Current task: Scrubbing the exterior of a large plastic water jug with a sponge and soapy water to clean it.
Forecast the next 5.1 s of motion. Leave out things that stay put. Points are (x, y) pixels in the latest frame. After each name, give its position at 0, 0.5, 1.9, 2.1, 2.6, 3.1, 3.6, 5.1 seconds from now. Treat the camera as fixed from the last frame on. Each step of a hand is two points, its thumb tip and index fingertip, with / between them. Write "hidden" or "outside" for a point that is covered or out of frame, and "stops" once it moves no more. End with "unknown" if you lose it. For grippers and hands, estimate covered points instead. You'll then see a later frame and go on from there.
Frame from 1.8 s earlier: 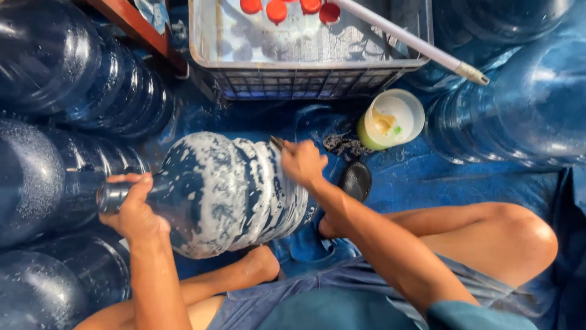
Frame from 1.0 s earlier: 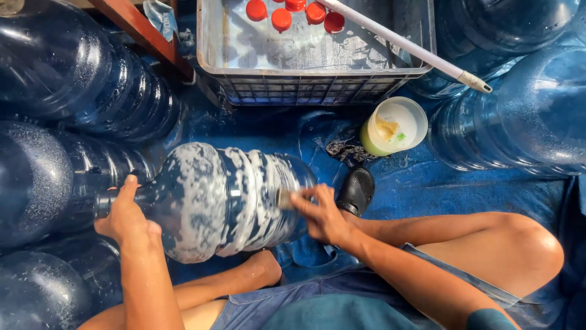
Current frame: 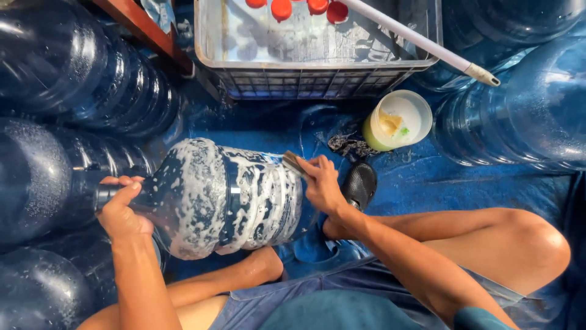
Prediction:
large soapy clear-blue water jug: (223, 198) (226, 190) (240, 199) (243, 198) (253, 194) (324, 182) (252, 173) (252, 158)
brown scouring sponge: (294, 163) (260, 161) (292, 149) (299, 158) (352, 142) (392, 91) (342, 114) (306, 132)
left hand: (133, 191)/(113, 183) (130, 189)/(109, 184) (181, 184)/(151, 179) (185, 180)/(158, 175) (158, 198)/(124, 189) (153, 179)/(153, 170) (164, 163)/(166, 136) (252, 161)/(235, 117)
right hand: (307, 177)/(294, 160) (276, 195)/(262, 167) (300, 157)/(294, 149) (305, 171)/(301, 156) (359, 152)/(357, 141) (411, 98)/(391, 85) (361, 114)/(359, 100) (334, 162)/(305, 130)

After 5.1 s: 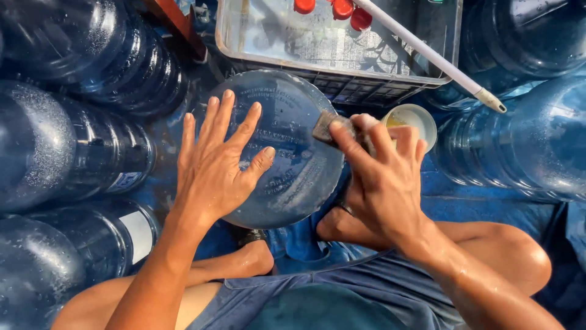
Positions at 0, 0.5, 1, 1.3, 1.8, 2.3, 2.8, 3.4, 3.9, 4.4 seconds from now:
large soapy clear-blue water jug: (270, 149) (268, 156) (258, 155) (257, 150) (256, 154) (262, 161) (269, 171) (286, 198) (287, 202) (278, 193)
brown scouring sponge: (330, 129) (274, 186) (314, 175) (331, 184) (339, 162) (272, 222) (306, 132) (301, 134) (251, 228) (301, 141)
left hand: (271, 151)/(257, 107) (269, 158)/(261, 114) (262, 159)/(249, 114) (265, 154)/(248, 110) (259, 161)/(244, 115) (269, 164)/(264, 120) (253, 165)/(260, 120) (245, 166)/(250, 129) (239, 161)/(251, 130) (230, 157)/(243, 125)
right hand: (352, 161)/(330, 127) (315, 225)/(276, 180) (318, 196)/(320, 175) (338, 190)/(337, 182) (333, 179)/(342, 162) (310, 250)/(278, 217) (338, 179)/(308, 126) (337, 170)/(302, 132) (300, 247)/(252, 221) (343, 181)/(305, 139)

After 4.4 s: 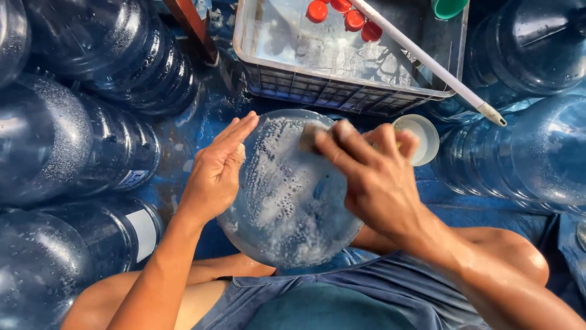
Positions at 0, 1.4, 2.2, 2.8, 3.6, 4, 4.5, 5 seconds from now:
large soapy clear-blue water jug: (288, 188) (253, 162) (252, 164) (257, 165) (249, 163) (247, 161) (252, 167) (251, 173)
brown scouring sponge: (313, 138) (295, 224) (311, 154) (284, 181) (315, 202) (329, 161) (281, 213) (272, 218)
left hand: (243, 152)/(257, 121) (275, 140)/(256, 97) (280, 145)/(272, 104) (280, 152)/(283, 112) (279, 153)/(282, 118) (275, 149)/(272, 109) (280, 171)/(295, 142) (265, 171)/(282, 136)
right hand: (352, 178)/(318, 135) (302, 228)/(297, 223) (332, 214)/(311, 150) (323, 211)/(292, 174) (314, 210)/(319, 205) (329, 189)/(332, 161) (311, 221)/(287, 205) (317, 237)/(278, 210)

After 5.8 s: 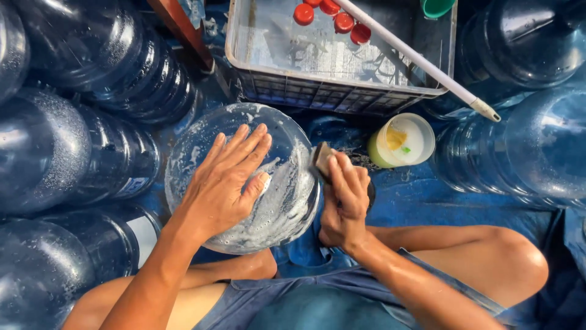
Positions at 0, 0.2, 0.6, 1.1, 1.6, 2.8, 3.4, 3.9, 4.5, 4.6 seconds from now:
large soapy clear-blue water jug: (243, 178) (241, 173) (239, 170) (247, 170) (247, 182) (243, 175) (234, 171) stops
brown scouring sponge: (322, 160) (287, 230) (311, 199) (263, 223) (292, 175) (328, 161) (309, 195) (281, 211) (306, 196) (299, 213)
left hand: (262, 177)/(270, 139) (261, 173)/(267, 132) (256, 166)/(262, 130) (265, 175)/(283, 150) (263, 184)/(276, 159) (264, 169)/(253, 130) (257, 161)/(239, 125) (260, 160)/(244, 121) (264, 171)/(260, 132) (265, 175)/(261, 137)
right hand: (326, 186)/(325, 160) (295, 236)/(296, 227) (308, 203)/(316, 192) (290, 234)/(269, 215) (322, 225)/(298, 173) (325, 186)/(331, 162) (302, 201)/(310, 193) (289, 224)/(284, 213) (303, 206)/(304, 193) (301, 222)/(304, 215)

